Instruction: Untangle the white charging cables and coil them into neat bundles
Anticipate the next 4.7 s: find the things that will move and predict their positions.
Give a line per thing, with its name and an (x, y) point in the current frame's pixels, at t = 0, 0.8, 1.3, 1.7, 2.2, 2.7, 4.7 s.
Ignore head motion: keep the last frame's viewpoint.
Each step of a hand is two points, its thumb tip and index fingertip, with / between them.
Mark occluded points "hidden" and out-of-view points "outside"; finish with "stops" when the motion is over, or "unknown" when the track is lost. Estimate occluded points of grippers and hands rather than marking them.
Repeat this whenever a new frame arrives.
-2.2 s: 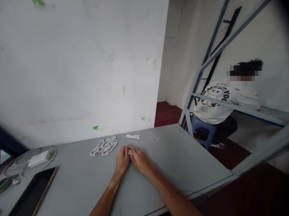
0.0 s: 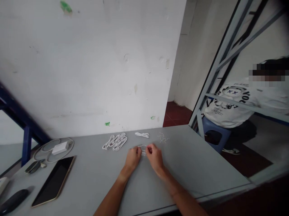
white charging cable: (143, 153) (143, 155) (143, 156) (143, 159) (144, 158) (147, 153) (144, 146)
thin white twist tie: (144, 146) (143, 151) (143, 153) hidden hidden hidden hidden
left hand: (139, 148)/(140, 155) (142, 148)/(140, 152) (142, 148)/(140, 154) (143, 150)/(142, 156) (144, 151)/(143, 156) (146, 154)/(145, 152) unknown
right hand: (148, 148)/(147, 148) (142, 154)/(142, 155) (143, 156)/(142, 155) (143, 159)/(144, 161) (143, 162)/(144, 165) (145, 151)/(146, 155) (145, 150)/(143, 147)

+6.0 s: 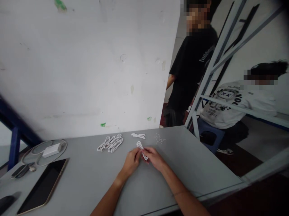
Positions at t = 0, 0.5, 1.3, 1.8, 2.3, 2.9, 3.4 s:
white charging cable: (142, 151) (142, 151) (144, 152) (142, 150) (141, 148) (141, 156) (140, 140)
left hand: (143, 151)/(143, 157) (143, 152)/(141, 156) (140, 150)/(141, 155) (141, 148)/(139, 155) (141, 149)/(141, 158) (144, 157)/(143, 157) (137, 167)/(132, 152)
right hand: (142, 151)/(141, 153) (142, 151)/(142, 153) (149, 145)/(143, 148) (141, 150)/(140, 152) (142, 150)/(139, 150) (143, 156)/(144, 162) (149, 168)/(149, 150)

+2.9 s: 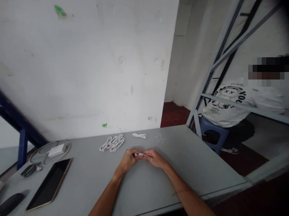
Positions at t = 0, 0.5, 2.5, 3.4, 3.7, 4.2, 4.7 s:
white charging cable: (142, 155) (140, 140) stops
white charging cable: hidden hidden (132, 152) (141, 158) stops
left hand: (144, 156)/(144, 156) (138, 166)/(133, 151) (134, 159)/(133, 152) (136, 173)/(136, 156) (134, 171)/(132, 152) (136, 166)/(135, 154) (136, 162)/(139, 162)
right hand: (143, 156)/(145, 161) (150, 167)/(150, 149) (143, 153)/(141, 148) (149, 167)/(148, 151) (149, 171)/(148, 150) (148, 160)/(147, 151) (144, 164)/(142, 161)

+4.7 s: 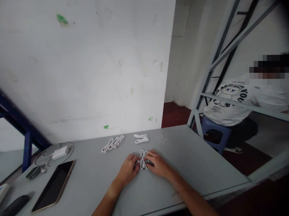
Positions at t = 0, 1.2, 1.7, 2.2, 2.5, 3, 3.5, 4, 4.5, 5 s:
white charging cable: (143, 160) (144, 160) (142, 160) (140, 160) (139, 161) (135, 161) (137, 163) (136, 163) (137, 161) (135, 157)
left hand: (138, 163)/(141, 163) (136, 155)/(137, 158) (135, 154)/(135, 157) (133, 151)/(131, 156) (126, 148)/(125, 153) (133, 153)/(135, 152) (135, 154)/(135, 158) (134, 155)/(135, 158) (129, 151)/(130, 153) (108, 149)/(109, 154)
right hand: (146, 165)/(144, 162) (146, 153)/(146, 155) (150, 152)/(151, 152) (153, 150)/(152, 149) (159, 144)/(159, 145) (151, 151)/(150, 152) (150, 153)/(146, 155) (150, 152)/(147, 153) (140, 171)/(142, 164) (169, 150)/(168, 151)

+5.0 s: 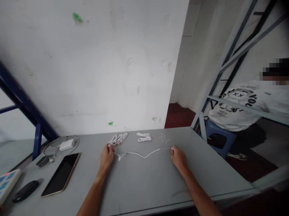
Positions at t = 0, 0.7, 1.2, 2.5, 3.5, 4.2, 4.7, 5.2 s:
white charging cable: (138, 154) (139, 152) (140, 156) (138, 163) (141, 165) (140, 157) (139, 155) (152, 166)
left hand: (112, 144)/(113, 150) (110, 145)/(111, 150) (135, 152)/(134, 154) (134, 158)/(135, 152) (131, 163)/(134, 161) (136, 146)/(137, 149) (136, 145)/(136, 146) (152, 172)/(153, 168)

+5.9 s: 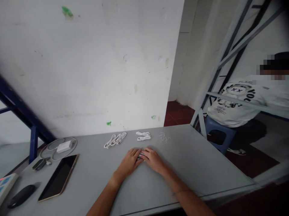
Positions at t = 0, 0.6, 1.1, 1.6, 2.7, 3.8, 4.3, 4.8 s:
thin white twist tie: hidden hidden hidden hidden (165, 141) (159, 140) (148, 148) (145, 150)
left hand: (143, 160)/(144, 151) (136, 163)/(132, 147) (137, 164)/(134, 147) (146, 158)/(147, 150) (146, 158)/(145, 150) (145, 157)/(142, 157) (148, 159)/(146, 159) (143, 153)/(144, 153)
right hand: (141, 157)/(139, 155) (151, 161)/(151, 144) (153, 164)/(153, 147) (164, 140)/(164, 138) (165, 143)/(164, 143) (162, 137)/(161, 138) (148, 144)/(149, 147) (146, 149)/(147, 152)

